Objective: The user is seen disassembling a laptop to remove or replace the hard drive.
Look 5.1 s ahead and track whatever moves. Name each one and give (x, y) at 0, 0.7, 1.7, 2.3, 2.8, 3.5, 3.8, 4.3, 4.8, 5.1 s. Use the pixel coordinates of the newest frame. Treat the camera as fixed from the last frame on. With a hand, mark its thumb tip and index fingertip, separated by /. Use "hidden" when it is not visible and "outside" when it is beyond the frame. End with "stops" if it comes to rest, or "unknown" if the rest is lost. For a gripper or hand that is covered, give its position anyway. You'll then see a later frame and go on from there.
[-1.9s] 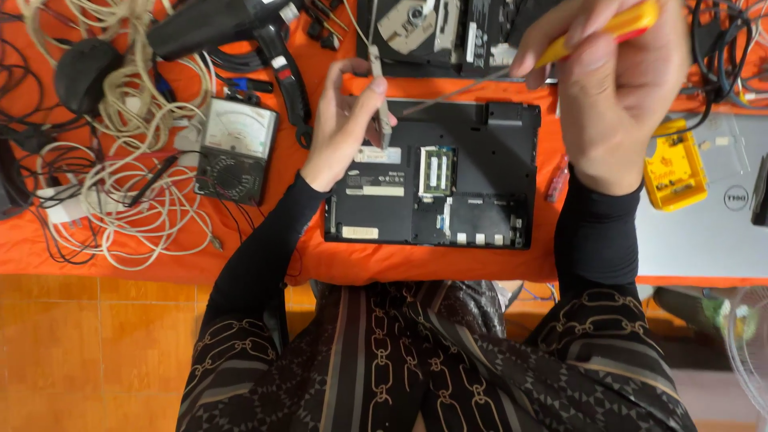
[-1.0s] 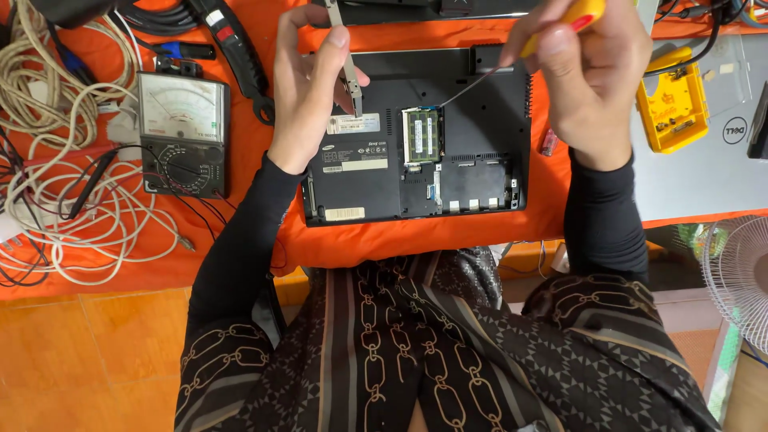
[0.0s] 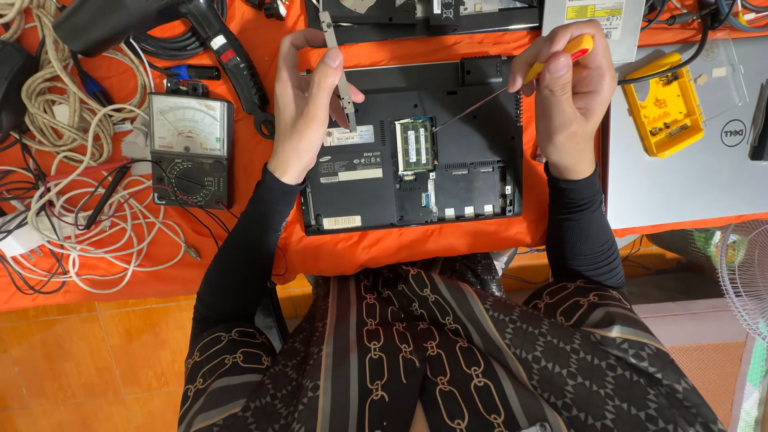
yellow and red screwdriver: (532, 73) (531, 73) (574, 43) stops
right hand: (554, 59)/(549, 62) (555, 57)/(549, 62) (616, 13)/(593, 32) (617, 16)/(597, 29) (618, 17)/(598, 31) (613, 16)/(596, 28) (611, 16)/(593, 29) (617, 18)/(598, 30) stops

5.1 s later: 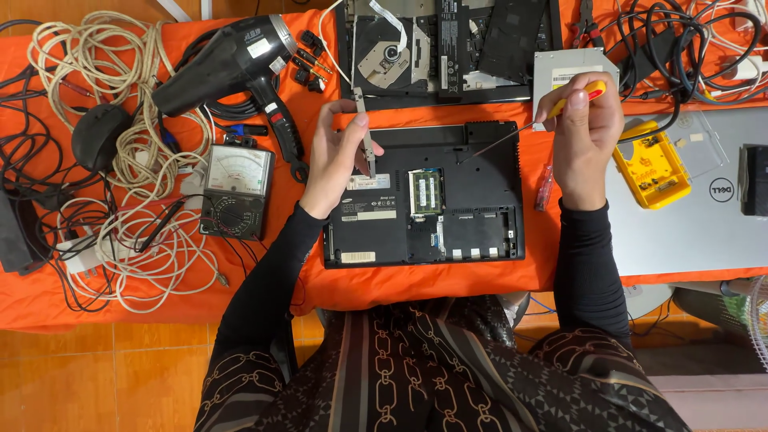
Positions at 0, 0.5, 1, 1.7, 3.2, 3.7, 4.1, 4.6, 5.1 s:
yellow and red screwdriver: (553, 112) (558, 109) (560, 107) (559, 106) (558, 108) (564, 106) (565, 106) (568, 103) (569, 98)
right hand: (580, 90)/(567, 101) (586, 87)/(573, 96) (589, 86)/(574, 95) (588, 85)/(575, 94) (587, 86)/(574, 95) (593, 84)/(578, 94) (598, 83)/(582, 92) (603, 78)/(585, 91) (602, 78)/(583, 86)

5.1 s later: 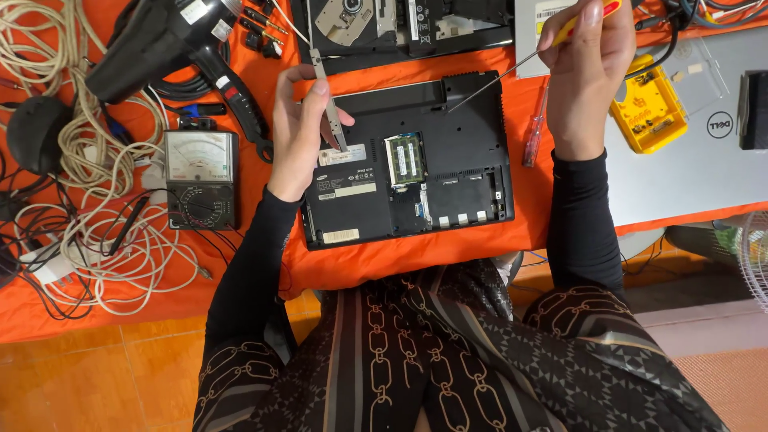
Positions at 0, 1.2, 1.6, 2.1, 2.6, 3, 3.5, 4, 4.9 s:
yellow and red screwdriver: (559, 37) (553, 41) (554, 44) (553, 45) (543, 62) (532, 79) (514, 61) (547, 23) (541, 30)
hard drive in metal caddy: (329, 101) (331, 105) (330, 105) (331, 104) (331, 106) (332, 106) (333, 107) (334, 106) (335, 118)
left hand: (321, 85)/(319, 75) (323, 87)/(322, 77) (323, 88)/(321, 79) (323, 89)/(321, 78) (322, 90)/(322, 79) (323, 89)/(322, 79) (326, 88)/(323, 78) (326, 95)/(321, 78) (330, 120)/(316, 68)
right hand: (596, 8)/(575, 22) (587, 14)/(566, 26) (587, 14)/(567, 29) (585, 19)/(567, 31) (569, 45)/(563, 48) (528, 78)/(534, 71) (501, 66)/(508, 63) (581, 5)/(568, 7) (540, 13)/(530, 22)

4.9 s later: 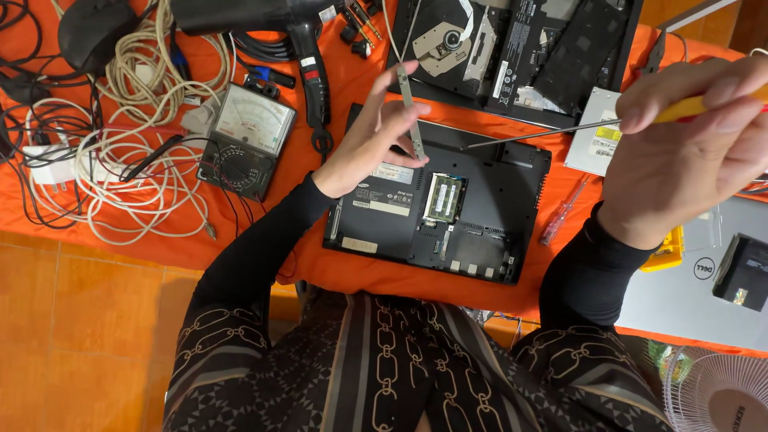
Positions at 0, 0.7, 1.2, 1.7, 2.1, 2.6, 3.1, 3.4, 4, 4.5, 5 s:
yellow and red screwdriver: (670, 113) (683, 109) (668, 108) hidden hidden hidden (661, 106) (633, 108) (628, 108) (627, 109) (586, 110)
hard drive in metal caddy: (410, 115) (422, 113) (425, 123) (419, 119) (419, 118) (418, 123) (419, 123) (428, 125) (425, 130) (427, 127) (429, 125)
left hand: (412, 117)/(405, 61) (441, 158)/(427, 53) (435, 171)/(426, 62) (427, 167)/(440, 105) (415, 163)/(442, 91) (406, 165)/(441, 85) (407, 165)/(442, 84) (418, 171)/(449, 106) (422, 174)/(455, 126) (422, 158)/(443, 111) (423, 159)/(445, 108)
right hand: (682, 100)/(656, 101) (653, 149)/(624, 143) (736, 109)/(681, 103) unknown

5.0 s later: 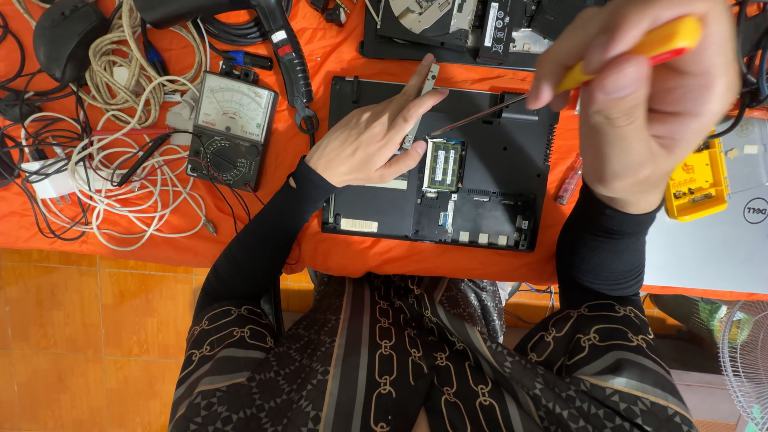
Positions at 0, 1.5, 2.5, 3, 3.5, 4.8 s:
yellow and red screwdriver: (574, 78) (552, 72) (505, 82) (487, 85) (485, 88) (470, 103)
left hand: (418, 144)/(434, 87) (403, 152)/(434, 109) (398, 153)/(431, 101) (402, 155)/(435, 103) (402, 155)/(435, 103) (412, 156)/(438, 98)
right hand: (626, 74)/(613, 60) (594, 71)/(581, 70) (526, 72)/(527, 62) (502, 75)/(509, 69) (497, 78)/(504, 70) (447, 123)/(467, 65)

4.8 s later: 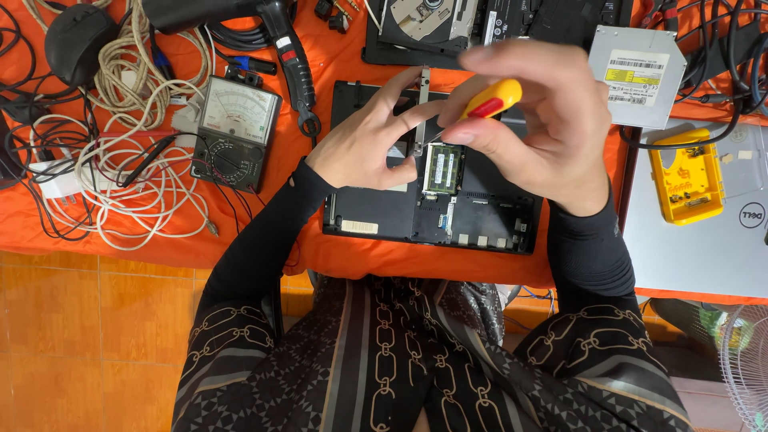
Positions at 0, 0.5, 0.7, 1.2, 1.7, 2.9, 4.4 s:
yellow and red screwdriver: (475, 109) (463, 113) (461, 115) (473, 129) (452, 142) (481, 137) (480, 138)
hard drive in metal caddy: (421, 113) (420, 110) (421, 107) (424, 108) (424, 100) (423, 95) (424, 93)
left hand: (415, 163)/(442, 106) (414, 160)/(444, 98) (415, 159)/(443, 98) (417, 156)/(447, 89) (415, 154)/(443, 89) (412, 145)/(439, 80) (418, 141)/(438, 72)
right hand: (452, 128)/(473, 73) (449, 124)/(463, 75) (445, 138)/(456, 88) (457, 147)/(459, 110) (453, 160)/(450, 135) (474, 147)/(464, 121) (477, 150)/(459, 124)

